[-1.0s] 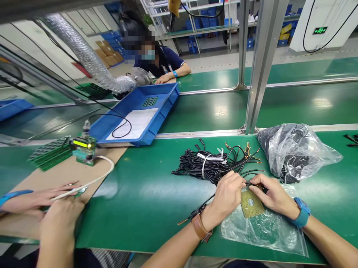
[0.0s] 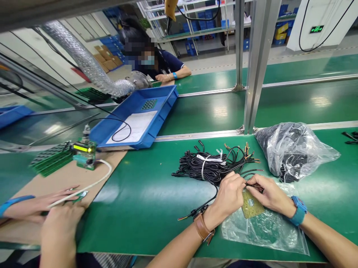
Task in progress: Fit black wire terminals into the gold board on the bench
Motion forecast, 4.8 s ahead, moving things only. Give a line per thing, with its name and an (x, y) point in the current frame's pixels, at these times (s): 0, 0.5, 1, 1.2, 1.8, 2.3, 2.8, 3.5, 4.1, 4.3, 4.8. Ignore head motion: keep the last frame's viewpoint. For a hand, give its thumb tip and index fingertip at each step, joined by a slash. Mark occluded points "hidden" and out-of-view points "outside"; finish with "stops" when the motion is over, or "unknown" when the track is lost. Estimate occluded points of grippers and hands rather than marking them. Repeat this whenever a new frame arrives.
black cable with stripped wire ends: hidden hidden hidden hidden hidden hidden hidden (245, 177) (250, 183) stops
left hand: (241, 183)/(245, 190) (243, 184)/(244, 192) (244, 183)/(246, 192) (244, 184)/(246, 188) (240, 185)/(243, 190) (240, 185)/(242, 191) (241, 183)/(244, 188) (245, 189)/(249, 186) (248, 184)/(250, 187) (248, 183)/(251, 187) (246, 183)/(256, 181)
right hand: (249, 187)/(249, 189) (250, 187)/(250, 190) (249, 188)/(247, 190) (251, 187)/(249, 185) (249, 188)/(248, 189) (248, 187)/(248, 191) (247, 191)/(244, 186) (281, 161)/(281, 163) (281, 164)/(279, 167) stops

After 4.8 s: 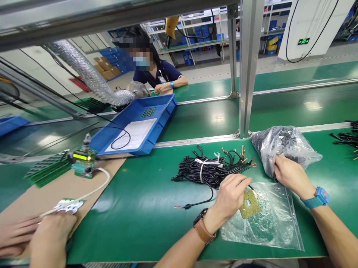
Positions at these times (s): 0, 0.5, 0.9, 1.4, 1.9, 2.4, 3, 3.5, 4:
black cable with stripped wire ends: (245, 184) (242, 191) (241, 192) (241, 192) (241, 191) (241, 191) (241, 193) (240, 186) (241, 191)
small black strain-relief sleeve: hidden (280, 162) (259, 183) (254, 187) (255, 186) (254, 184) (251, 190) (260, 179) (255, 182)
left hand: (243, 184)/(251, 181) (244, 194)/(241, 200) (243, 194)/(241, 198) (240, 191)/(240, 196) (243, 190)/(239, 195) (243, 190)/(239, 195) (241, 193)/(240, 196) (241, 187)/(241, 190) (250, 193)/(251, 190)
right hand: (275, 164)/(275, 167) (279, 161)/(279, 160) (258, 187)/(255, 189) (255, 192)/(255, 197) (255, 188)/(255, 195) (256, 186)/(256, 193) (253, 193)/(255, 200) (257, 184)/(254, 180) (253, 185)/(250, 182)

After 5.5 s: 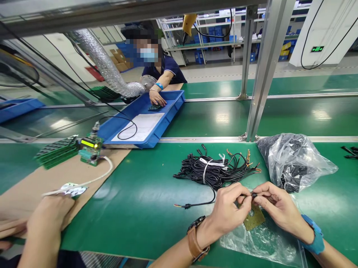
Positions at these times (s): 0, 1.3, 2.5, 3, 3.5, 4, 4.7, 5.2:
left hand: (247, 198)/(248, 204) (246, 202)/(251, 205) (248, 198)/(248, 202) (249, 196)/(251, 197) (243, 194)/(242, 195) (245, 196)/(244, 199) (246, 195)/(246, 200) (247, 194)/(246, 202)
right hand: (254, 199)/(253, 196) (255, 196)/(251, 198) (255, 197)/(252, 198) (255, 194)/(253, 194) (257, 193)/(254, 191) (257, 192)/(255, 189) (254, 198)/(251, 198) (253, 198)/(248, 197)

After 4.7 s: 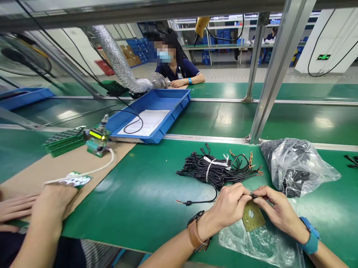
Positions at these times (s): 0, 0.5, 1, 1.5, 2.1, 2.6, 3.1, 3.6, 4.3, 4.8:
black cable with stripped wire ends: (246, 195) (245, 195) (245, 196) (247, 195) (247, 198) (247, 197) (248, 199) (247, 196) (226, 218) (232, 226)
small black strain-relief sleeve: (254, 196) (252, 195) (251, 197) (251, 195) (250, 200) (250, 198) (250, 201) (251, 197) (228, 234) (234, 232)
left hand: (248, 196)/(248, 201) (248, 195)/(247, 203) (248, 197)/(248, 207) (246, 199)/(245, 205) (246, 198)/(245, 204) (245, 198)/(245, 201) (244, 200)/(245, 204) (247, 196)/(246, 201) (230, 221)/(232, 226) (240, 191)/(238, 188)
right hand: (256, 200)/(253, 199) (255, 200)/(250, 198) (254, 201)/(251, 202) (253, 201)/(249, 199) (251, 202)/(248, 205) (252, 202)/(250, 204) (249, 203)/(249, 207) (253, 200)/(251, 200) (286, 175)/(287, 181) (283, 179)/(283, 182)

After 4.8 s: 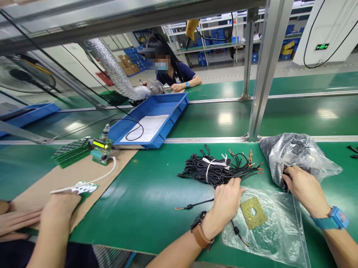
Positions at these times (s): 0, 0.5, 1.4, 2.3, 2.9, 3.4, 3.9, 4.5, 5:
black cable with stripped wire ends: (228, 194) (243, 198) (245, 200) (247, 200) (247, 200) (247, 199) (248, 200) (245, 194) (241, 193)
left hand: (241, 189)/(239, 187) (241, 201)/(243, 201) (243, 201)/(240, 208) (244, 200)/(242, 205) (243, 201)/(242, 205) (247, 201)/(246, 202) (245, 202)/(245, 204) (246, 196)/(248, 195) (250, 194)/(249, 196)
right hand: (284, 174)/(284, 177) (285, 173)/(284, 175) (281, 179)/(278, 178) (260, 204)/(265, 213) (260, 203)/(263, 212) (266, 192)/(264, 199) (263, 197)/(262, 204) (260, 195)/(262, 201) (261, 190)/(260, 188)

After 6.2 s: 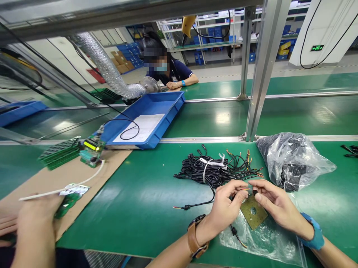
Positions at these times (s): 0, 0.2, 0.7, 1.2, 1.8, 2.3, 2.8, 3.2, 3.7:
black cable with stripped wire ends: (237, 193) (238, 193) (238, 194) (242, 195) (241, 195) (243, 194) stops
left hand: (246, 191)/(248, 188) (245, 191)/(247, 192) (245, 192)/(246, 195) (248, 195)/(251, 199) (247, 193)/(247, 199) (247, 194)/(249, 199) (247, 195)/(248, 200) (247, 195)/(249, 201) (248, 195)/(249, 204)
right hand: (255, 195)/(249, 189) (255, 196)/(250, 192) (252, 199)/(252, 197) (252, 197)/(253, 195) (254, 197)/(254, 197) (255, 198)/(254, 197) stops

